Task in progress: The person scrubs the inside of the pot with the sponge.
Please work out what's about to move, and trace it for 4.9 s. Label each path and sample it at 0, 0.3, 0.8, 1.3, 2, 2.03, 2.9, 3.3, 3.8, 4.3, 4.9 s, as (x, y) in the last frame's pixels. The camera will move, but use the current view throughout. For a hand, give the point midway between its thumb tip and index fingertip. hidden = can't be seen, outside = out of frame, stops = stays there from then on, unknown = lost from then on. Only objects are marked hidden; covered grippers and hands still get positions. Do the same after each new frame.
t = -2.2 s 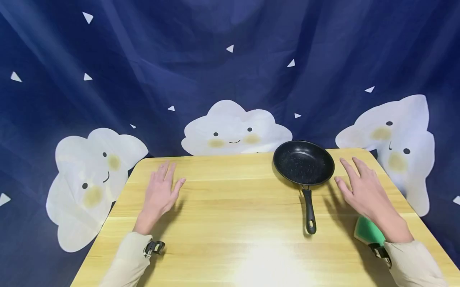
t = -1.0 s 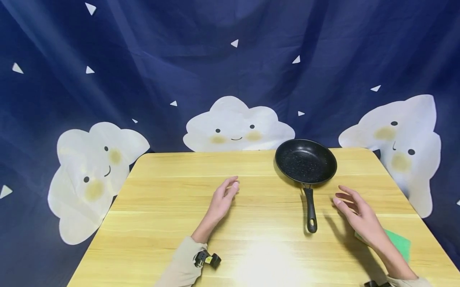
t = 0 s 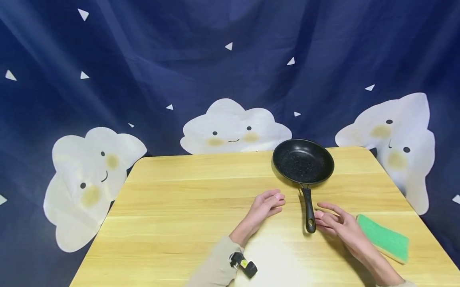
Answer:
black frying pan: (303, 164) (303, 164) (303, 165) (303, 165) (293, 168) (292, 168) (267, 171) (259, 171) (251, 171) stops
left hand: (280, 194) (294, 195) (308, 197) (309, 198) (300, 203) (299, 203) (275, 205) (265, 206) (255, 206) stops
right hand: (319, 211) (314, 214) (311, 220) (310, 221) (301, 226) (301, 226) (278, 229) (267, 230) (258, 229) (257, 228) (276, 225)

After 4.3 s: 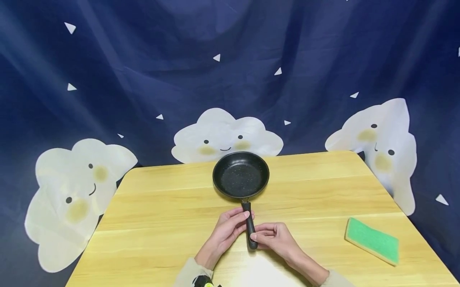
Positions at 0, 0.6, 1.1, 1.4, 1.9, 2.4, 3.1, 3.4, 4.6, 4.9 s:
green and yellow sponge: (372, 241) (372, 241) (372, 241) (372, 241) (372, 241) (372, 241) (368, 238) (363, 235) (308, 209) (295, 203)
right hand: (250, 236) (269, 232) (293, 220) (305, 217) (328, 215) (343, 224) (354, 231) (350, 227) (298, 204) (288, 198)

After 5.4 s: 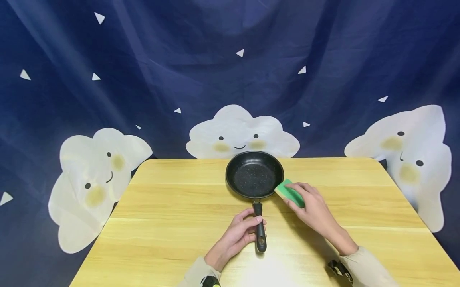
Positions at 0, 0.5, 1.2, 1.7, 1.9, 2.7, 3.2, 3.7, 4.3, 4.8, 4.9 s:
green and yellow sponge: (293, 196) (276, 185) (262, 185) (261, 187) (261, 187) (258, 188) (255, 188) (251, 188) (248, 188) stops
right hand: (285, 193) (272, 185) (257, 185) (259, 186) (259, 187) (256, 188) (252, 189) (249, 189) (246, 188) (242, 187) (242, 186)

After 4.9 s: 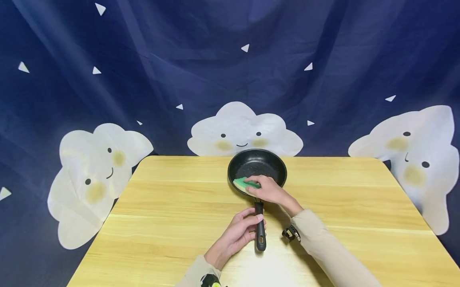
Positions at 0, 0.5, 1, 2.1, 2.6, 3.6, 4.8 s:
green and yellow sponge: (248, 187) (245, 186) (242, 184) (240, 179) (239, 177) (241, 170) (251, 165)
right hand: (244, 185) (241, 183) (238, 181) (235, 175) (234, 172) (237, 165) (248, 165)

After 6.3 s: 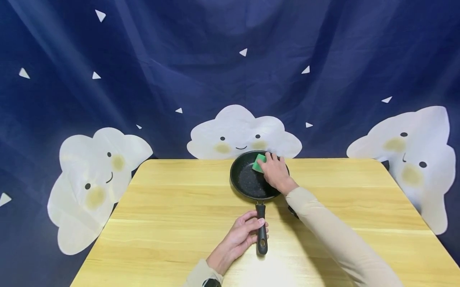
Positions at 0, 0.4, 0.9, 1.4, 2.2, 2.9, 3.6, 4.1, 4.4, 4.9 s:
green and yellow sponge: (263, 165) (267, 167) (269, 171) (268, 173) (269, 179) (267, 182) (264, 183) (262, 186) (259, 187) (257, 188)
right hand: (261, 168) (266, 170) (270, 172) (268, 176) (267, 181) (265, 184) (262, 187) (259, 188) (257, 190) (255, 190)

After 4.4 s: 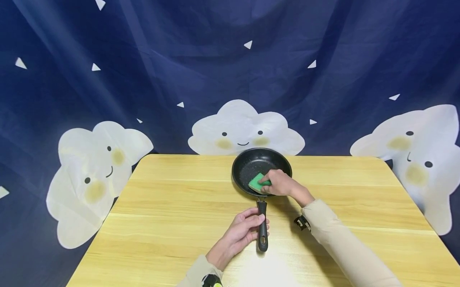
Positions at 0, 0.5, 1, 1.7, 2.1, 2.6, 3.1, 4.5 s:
green and yellow sponge: (261, 184) (259, 185) (255, 185) (250, 185) (248, 184) (245, 181) (244, 178) (242, 173)
right hand: (259, 187) (256, 187) (252, 186) (246, 184) (244, 181) (240, 177) (239, 174) (239, 167)

